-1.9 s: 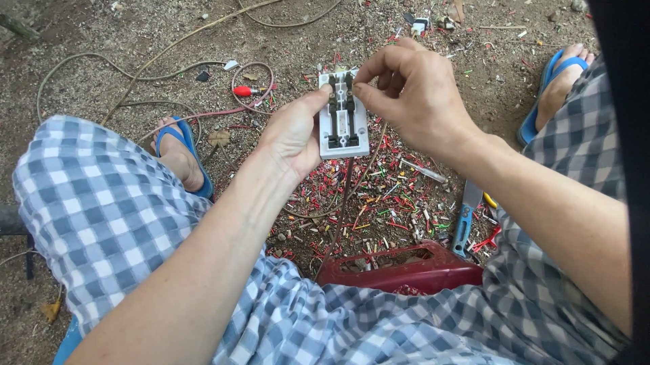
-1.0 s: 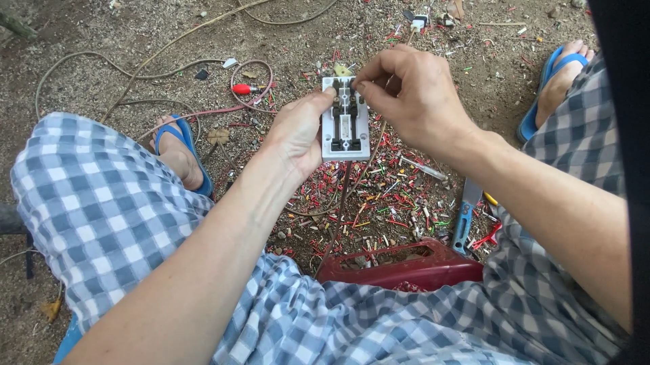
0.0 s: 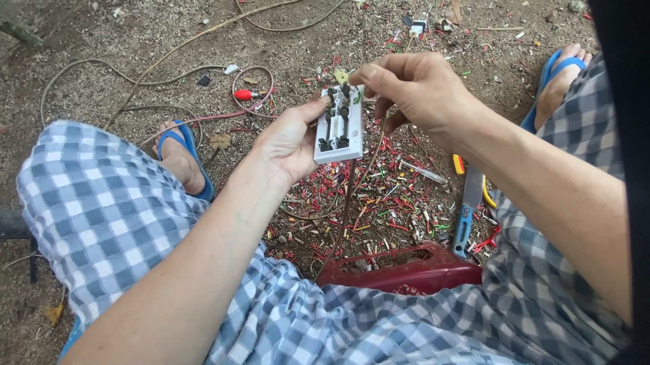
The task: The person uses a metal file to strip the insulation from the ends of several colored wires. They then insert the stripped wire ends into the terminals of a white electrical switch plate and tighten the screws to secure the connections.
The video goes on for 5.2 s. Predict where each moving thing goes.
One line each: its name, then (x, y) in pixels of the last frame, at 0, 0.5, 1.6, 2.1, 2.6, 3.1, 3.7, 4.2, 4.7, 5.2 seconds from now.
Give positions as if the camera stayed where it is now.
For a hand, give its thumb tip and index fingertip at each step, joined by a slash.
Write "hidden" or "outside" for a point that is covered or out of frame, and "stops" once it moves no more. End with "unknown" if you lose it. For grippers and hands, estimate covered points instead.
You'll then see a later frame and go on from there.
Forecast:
dark brown electrical cable: (347, 203) (343, 200) (348, 199) (348, 199) (339, 205) (303, 229) (329, 210) (321, 212) (312, 215) (315, 217)
left hand: (321, 101)/(334, 102) (315, 97)/(331, 97) (314, 89)/(334, 85) (315, 90)/(332, 89) (319, 97)/(332, 97) (327, 96)/(338, 98) (317, 101)/(330, 103) (319, 105)/(330, 103) (327, 101)/(338, 108) (328, 105)/(339, 110)
right hand: (365, 77)/(355, 84) (354, 90)/(350, 90) (351, 97)/(363, 87) (351, 99)/(345, 93) (370, 100)/(375, 98) (371, 117)/(369, 128) (378, 105)/(376, 88) (370, 118)/(377, 117) (366, 129)/(369, 141) (368, 130)/(366, 135)

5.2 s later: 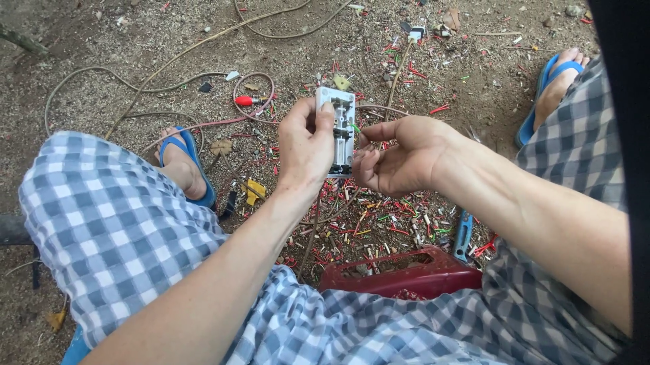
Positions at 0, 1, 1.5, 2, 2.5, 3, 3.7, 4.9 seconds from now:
white electrical switch plate: (339, 132) (314, 113) (327, 118) (333, 119) (338, 120) (343, 124) (335, 112) (341, 111)
dark brown electrical cable: (316, 219) (335, 201) (350, 202) (346, 205) (353, 205) (352, 209) (352, 202) (354, 203)
left hand: (327, 107)/(338, 112) (293, 91)/(302, 90) (311, 98)/(328, 98) (312, 95)/(331, 96) (319, 93)/(339, 95) (326, 100)/(346, 97) (313, 86)/(330, 86) (318, 88)/(334, 87)
right hand: (368, 132)/(365, 137) (366, 97)/(369, 108) (347, 94)/(343, 92) (352, 92)/(358, 92) (361, 88)/(359, 92) (356, 101)/(369, 98) (358, 93)/(354, 84) (357, 90)/(356, 85)

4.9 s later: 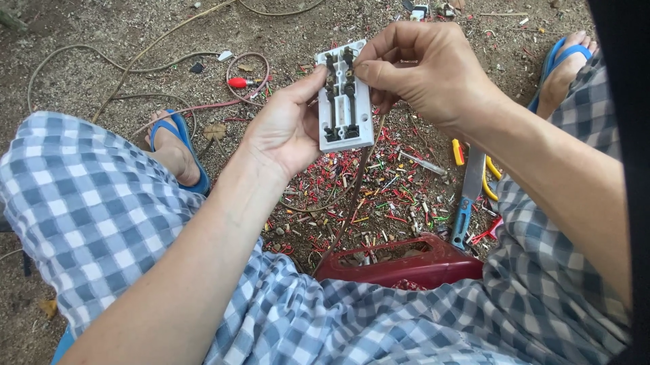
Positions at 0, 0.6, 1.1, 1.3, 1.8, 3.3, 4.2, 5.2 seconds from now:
white electrical switch plate: (344, 96) (345, 98) (344, 111) (344, 116) (342, 121) (337, 125) (337, 131) (341, 131)
dark brown electrical cable: (355, 194) (355, 192) (352, 199) (353, 201) (349, 203) (337, 209) stops
left hand: (320, 72)/(337, 71) (318, 73)/(335, 74) (323, 84)/(337, 86) (323, 89)/(339, 90) (324, 94)/(336, 92) (324, 93)/(327, 90) (323, 102)/(331, 105) (325, 101)/(333, 109)
right hand: (362, 73)/(361, 68) (360, 74)/(362, 69) (362, 96)/(362, 89) (363, 101)/(362, 95) (369, 101)/(362, 94) (362, 100)/(361, 108) (354, 103)/(358, 113) (361, 115)/(375, 96)

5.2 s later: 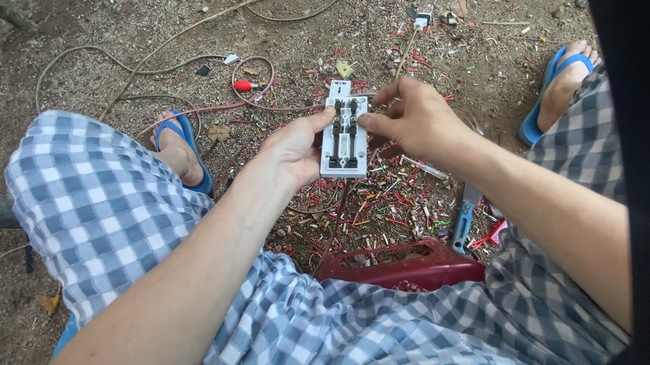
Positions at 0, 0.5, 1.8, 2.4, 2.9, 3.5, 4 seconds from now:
left hand: (329, 107)/(337, 115) (326, 108)/(335, 106) (333, 117)/(337, 122) (334, 119)/(338, 125) (333, 118)/(339, 125) (336, 119)/(339, 124) (335, 123)/(335, 127)
right hand: (364, 121)/(378, 103) (364, 117)/(361, 107) (365, 126)/(364, 127) (364, 131)/(367, 132) (370, 128)/(366, 134) (370, 133)/(365, 134) (366, 132)/(363, 132)

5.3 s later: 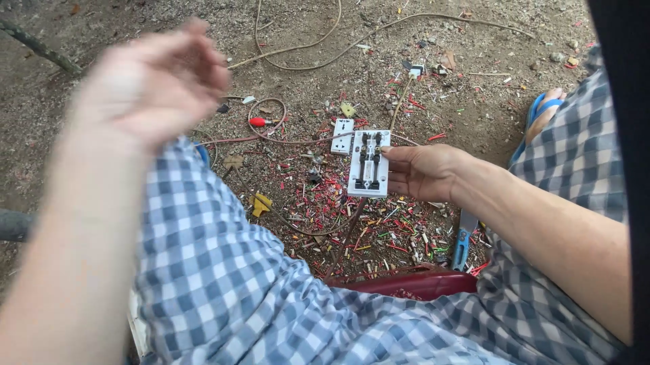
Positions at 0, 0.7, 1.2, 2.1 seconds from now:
white electrical switch plate: (370, 163) (370, 167) (384, 171) (371, 167)
left hand: (182, 32)/(194, 25) (150, 340)/(163, 331) (154, 352)/(156, 352) (168, 326)/(168, 326)
right hand: (385, 152)/(380, 156) (386, 157)/(383, 161) (397, 161)/(394, 163) (384, 157)/(382, 159)

